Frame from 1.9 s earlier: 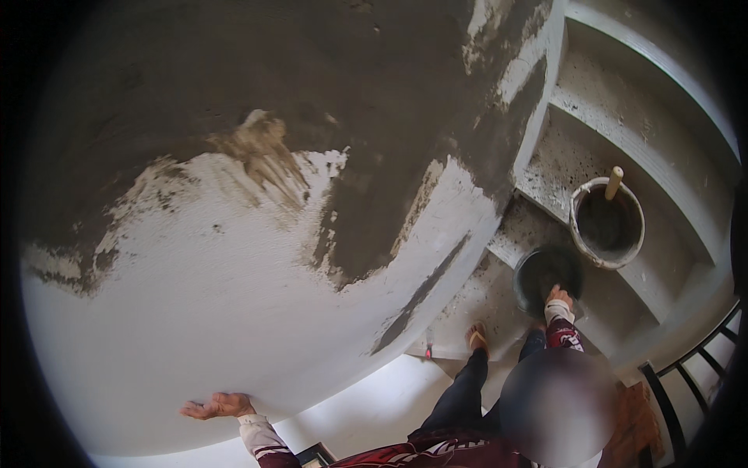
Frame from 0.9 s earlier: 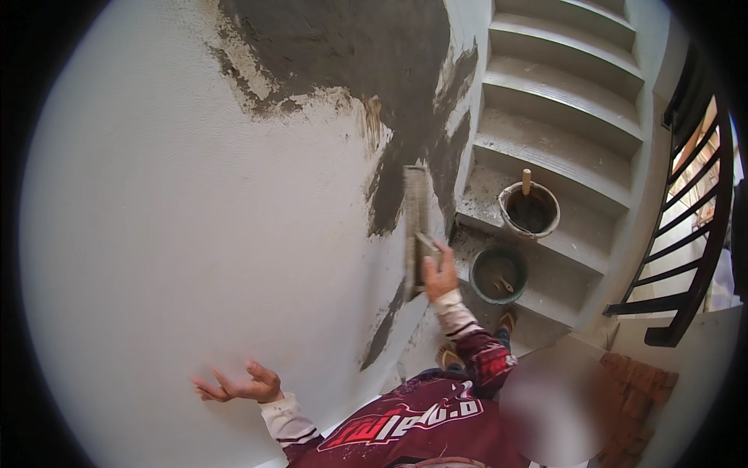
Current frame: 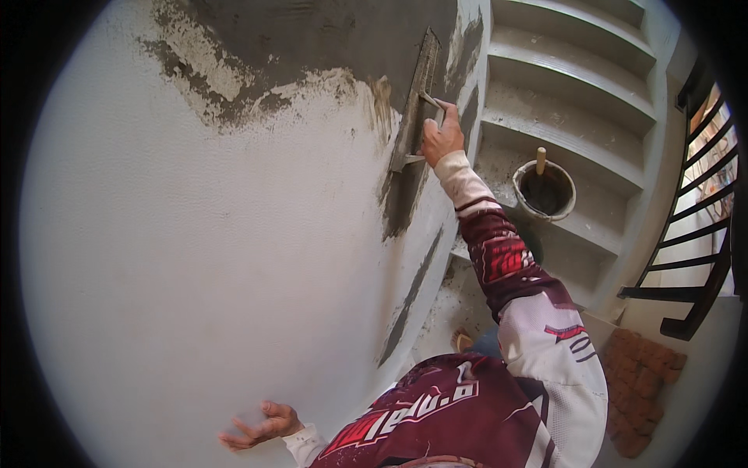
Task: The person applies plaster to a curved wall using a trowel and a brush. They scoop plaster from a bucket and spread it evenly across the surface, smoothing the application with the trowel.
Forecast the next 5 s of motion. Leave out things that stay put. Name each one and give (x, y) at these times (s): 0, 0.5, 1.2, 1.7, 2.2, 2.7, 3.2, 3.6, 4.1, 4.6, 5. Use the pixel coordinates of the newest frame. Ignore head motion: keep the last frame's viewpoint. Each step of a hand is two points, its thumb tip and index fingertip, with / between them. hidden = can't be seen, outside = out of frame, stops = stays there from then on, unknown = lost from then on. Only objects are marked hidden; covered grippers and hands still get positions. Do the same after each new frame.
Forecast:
long rectangular plastering trowel: (415, 101) (419, 85) (395, 234) (400, 230) (412, 138) (414, 111) (400, 165) (399, 217) (402, 190) (419, 166) (424, 145)
right hand: (425, 147)/(429, 128) (432, 128)/(437, 110) (408, 245)/(418, 222) (410, 247)/(420, 226) (424, 167)/(429, 147) (428, 150)/(433, 131) (416, 200)/(421, 181) (411, 233)/(418, 214) (409, 234)/(411, 214) (427, 192)/(436, 175) (437, 168)/(445, 155)

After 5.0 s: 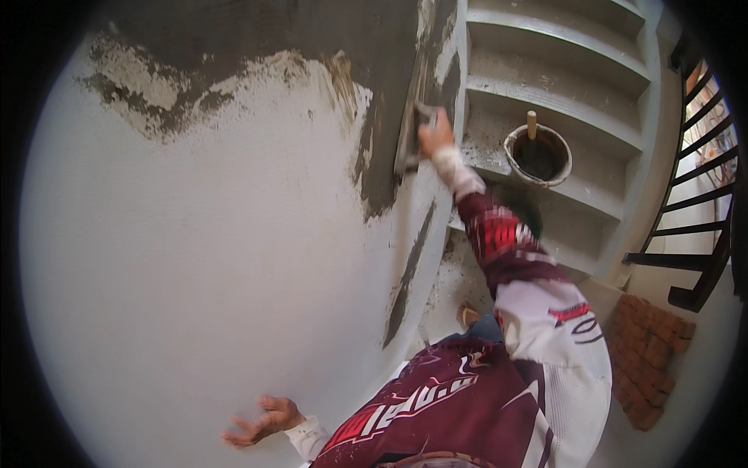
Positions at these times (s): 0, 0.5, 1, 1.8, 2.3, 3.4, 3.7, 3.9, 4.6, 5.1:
long rectangular plastering trowel: (413, 111) (394, 277) (400, 258) (423, 215) (429, 174) (398, 272) (392, 262) (394, 260) (384, 229) (383, 227)
left hand: (255, 394)/(227, 412) (256, 394)/(227, 409) (261, 398)/(230, 409) (262, 398)/(232, 409) (263, 396)/(233, 405) (255, 421)/(233, 432) stops
right hand: (427, 134)/(436, 120) (403, 296)/(405, 280) (414, 272)/(418, 253) (433, 232)/(436, 215) (439, 192)/(442, 178) (417, 288)/(417, 270) (413, 287)/(410, 268) (417, 283)/(414, 264) (407, 263)/(403, 241) (406, 250)/(405, 225)

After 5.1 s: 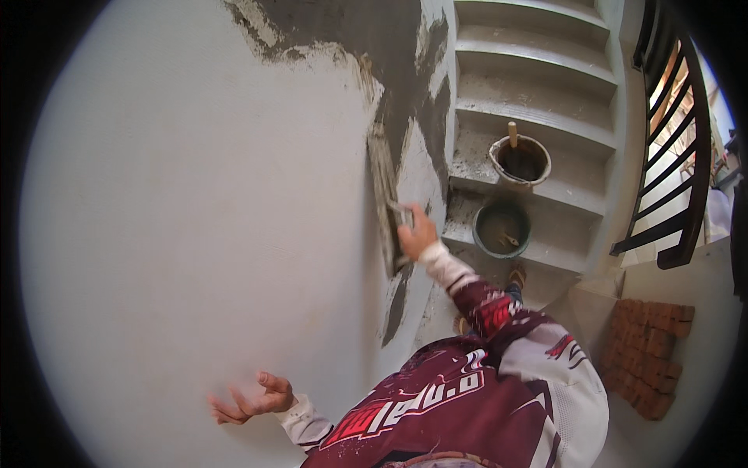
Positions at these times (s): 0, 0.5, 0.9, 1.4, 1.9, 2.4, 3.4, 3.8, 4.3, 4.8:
long rectangular plastering trowel: (386, 201) (389, 183) (396, 153) (405, 170) (387, 187) (382, 241) (380, 210) (383, 233) (375, 207) (392, 190)
right hand: (406, 220)/(404, 200) (408, 205)/(405, 188) (412, 178)/(412, 164) (420, 187)/(423, 171) (406, 212)/(406, 194) (404, 255)/(402, 234) (390, 223)/(395, 210) (391, 246)/(393, 229) (390, 227)/(393, 211) (398, 213)/(401, 200)

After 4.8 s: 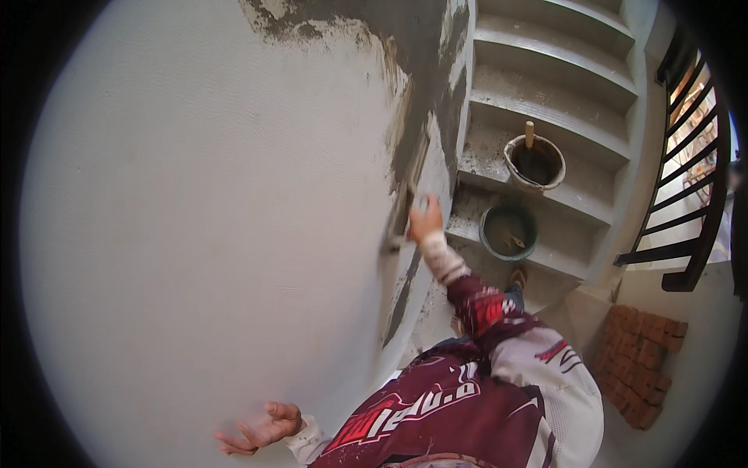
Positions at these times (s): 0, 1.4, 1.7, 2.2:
long rectangular plastering trowel: (407, 191) (393, 216) (392, 239) (396, 195)
right hand: (412, 217)/(415, 202) (403, 239)/(409, 220) (399, 256)/(404, 235) (408, 223)/(410, 202)

